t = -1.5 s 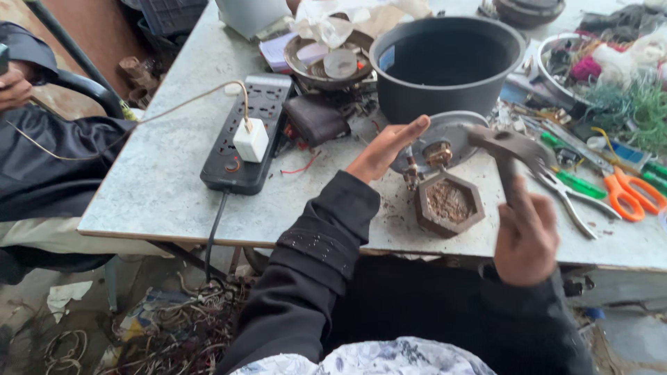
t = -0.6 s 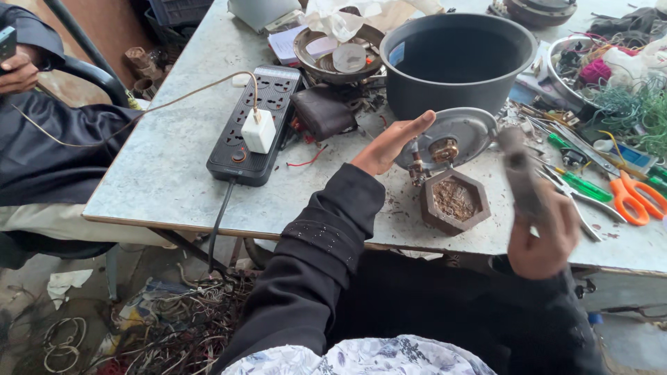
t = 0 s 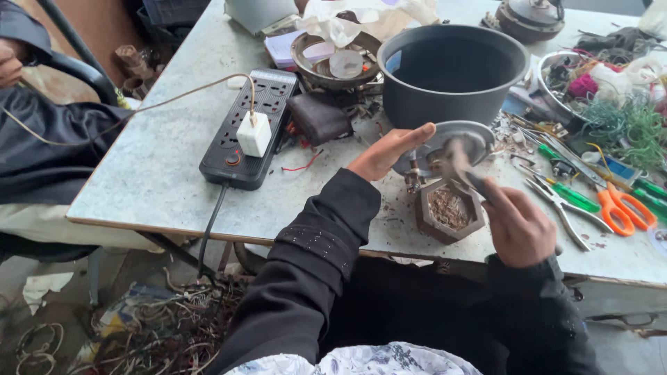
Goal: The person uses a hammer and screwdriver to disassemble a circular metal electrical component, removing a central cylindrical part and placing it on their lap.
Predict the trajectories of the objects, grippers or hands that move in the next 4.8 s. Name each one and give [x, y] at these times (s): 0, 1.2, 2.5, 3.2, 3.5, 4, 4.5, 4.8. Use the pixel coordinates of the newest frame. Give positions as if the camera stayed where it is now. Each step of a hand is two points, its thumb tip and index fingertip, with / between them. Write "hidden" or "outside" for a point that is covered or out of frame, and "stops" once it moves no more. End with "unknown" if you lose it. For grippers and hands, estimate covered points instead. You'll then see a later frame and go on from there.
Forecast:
claw hammer: [484, 190] [538, 225] [551, 199] [551, 199] [562, 229] [637, 219] [548, 203] [553, 215]
round metal heating plate: [443, 149] [426, 136] [458, 139] [438, 152] [443, 151] [447, 152] [441, 152] [443, 158]
left hand: [427, 126]/[438, 139] [411, 111]/[415, 120] [422, 150]/[432, 124] [426, 156]/[427, 146] [428, 155]/[428, 141] [427, 159]/[432, 149] [423, 159]/[431, 146] [420, 166]/[433, 149]
right hand: [488, 203]/[489, 180] [536, 229]/[537, 217] [502, 136]/[499, 110] [529, 212]/[537, 190] [523, 232]/[531, 215] [601, 232]/[596, 222] [491, 236]/[504, 202] [494, 233]/[503, 199]

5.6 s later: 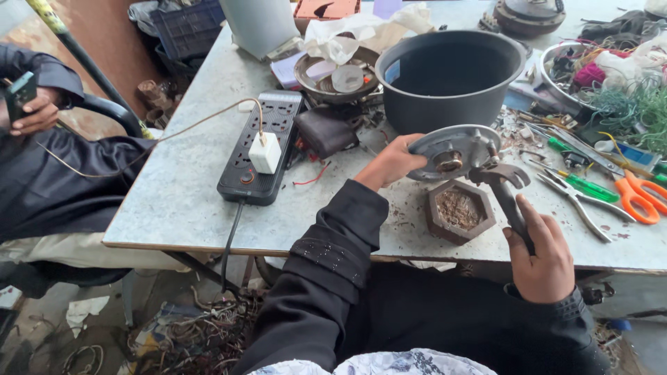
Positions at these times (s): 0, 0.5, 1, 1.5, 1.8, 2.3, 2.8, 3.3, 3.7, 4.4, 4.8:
claw hammer: [514, 214] [537, 260] [613, 296] [529, 289] [503, 303] [522, 336] [517, 319] [515, 283] [533, 295] [589, 275] [545, 262]
left hand: [426, 162]/[440, 143] [420, 159]/[433, 145] [416, 162]/[429, 145] [416, 161]/[429, 147] [418, 163]/[432, 149] [425, 155]/[438, 141] [425, 154]/[437, 139] [428, 155]/[440, 141] [419, 162]/[430, 152] [421, 158]/[434, 145] [424, 157]/[437, 145]
right hand: [508, 231]/[520, 195] [504, 277]/[501, 242] [546, 302]/[527, 270] [497, 315]/[490, 280] [488, 326]/[483, 290] [523, 330]/[517, 300] [510, 315]/[512, 283] [509, 305]/[509, 269] [503, 328]/[507, 290] [522, 279]/[544, 240] [518, 272]/[519, 234]

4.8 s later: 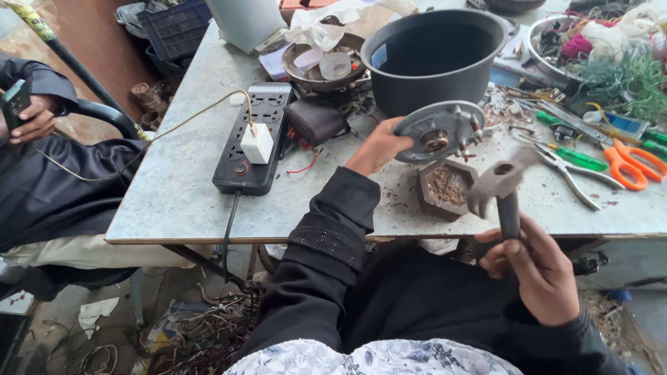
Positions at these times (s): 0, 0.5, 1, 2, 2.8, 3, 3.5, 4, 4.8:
claw hammer: [508, 214] [482, 184] [463, 170] [463, 166] [508, 197] [470, 175] [466, 177] [528, 172] [557, 193]
round metal heating plate: [437, 132] [441, 134] [445, 134] [438, 135] [443, 136] [443, 133] [444, 136] [436, 125] [421, 113]
left hand: [412, 142]/[424, 129] [417, 145]/[430, 133] [419, 148]/[431, 135] [417, 150]/[429, 139] [418, 146]/[431, 134] [418, 147]/[434, 133] [421, 150]/[435, 135] [411, 141]/[423, 121] [396, 123]/[398, 112]
right hand: [506, 247]/[505, 210] [489, 220]/[502, 179] [487, 202]/[486, 164] [481, 198]/[476, 164] [514, 204]/[526, 180] [487, 200]/[488, 170] [487, 200]/[487, 169] [534, 193]/[539, 165] [460, 167]/[503, 116]

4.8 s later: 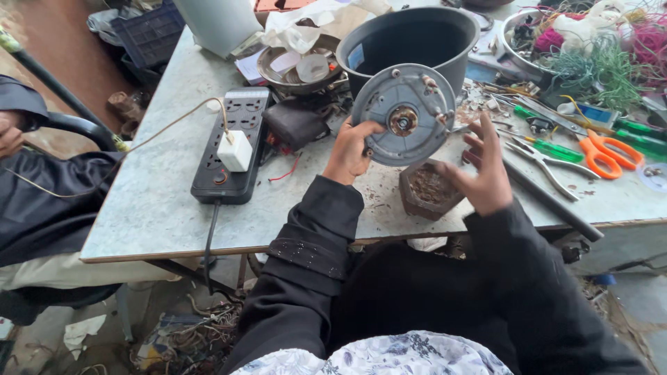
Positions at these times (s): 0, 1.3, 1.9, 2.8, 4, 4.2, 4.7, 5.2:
round metal heating plate: [403, 115] [415, 130] [421, 162] [424, 186] stops
left hand: [379, 126]/[381, 115] [398, 125]/[401, 122] [402, 141]/[405, 133] [416, 157]/[417, 144] [411, 197]/[427, 167] stops
right hand: [444, 167]/[483, 115] [426, 138]/[462, 106] [470, 172]/[483, 148] [490, 190]/[497, 173] [478, 183]/[485, 170] stops

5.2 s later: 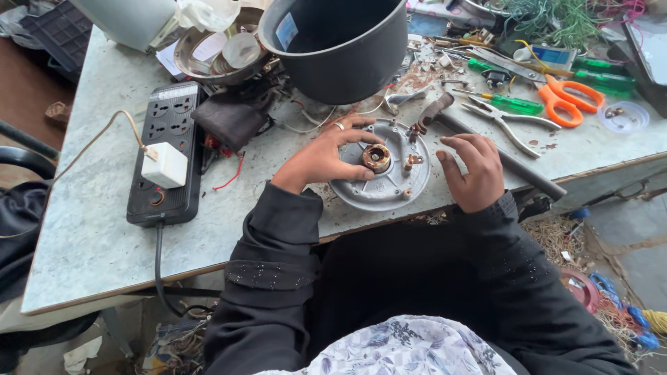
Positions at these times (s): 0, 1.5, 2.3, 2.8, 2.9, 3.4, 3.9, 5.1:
left hand: [367, 181]/[380, 146] [367, 181]/[380, 145] [368, 182]/[381, 146] [369, 180]/[382, 143] [369, 180]/[381, 144] [372, 177]/[384, 143] [377, 169]/[384, 146] [352, 127]/[356, 120]
right hand: [440, 153]/[444, 140] [443, 154]/[444, 148] [445, 153]/[445, 150] [445, 152]/[445, 149] [445, 152]/[445, 150] [445, 151]/[447, 149] [445, 156]/[446, 150] [438, 169]/[435, 147]

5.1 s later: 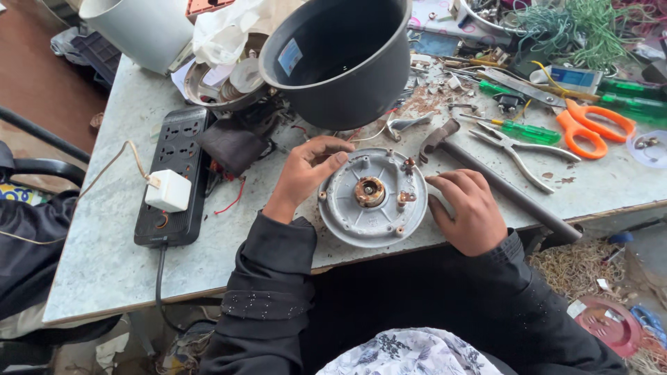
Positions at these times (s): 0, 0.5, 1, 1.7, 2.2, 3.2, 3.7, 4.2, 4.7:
long screwdriver with green handle and yellow shaft: [564, 93] [564, 93] [564, 93] [564, 93] [581, 89] [573, 71] [593, 41] [575, 61] [514, 218]
left hand: [345, 156]/[350, 148] [342, 152]/[346, 142] [341, 154]/[346, 143] [344, 155]/[348, 145] [345, 154]/[348, 144] [343, 151]/[348, 145] [343, 152]/[348, 146] [337, 149]/[341, 142] [407, 237]/[413, 219]
right hand: [433, 200]/[429, 178] [436, 202]/[435, 181] [436, 203]/[433, 184] [592, 129]/[596, 121] [623, 110]/[624, 101] [644, 111]/[648, 93] [635, 97]/[628, 86] [639, 123]/[643, 104] [585, 270]/[566, 227]

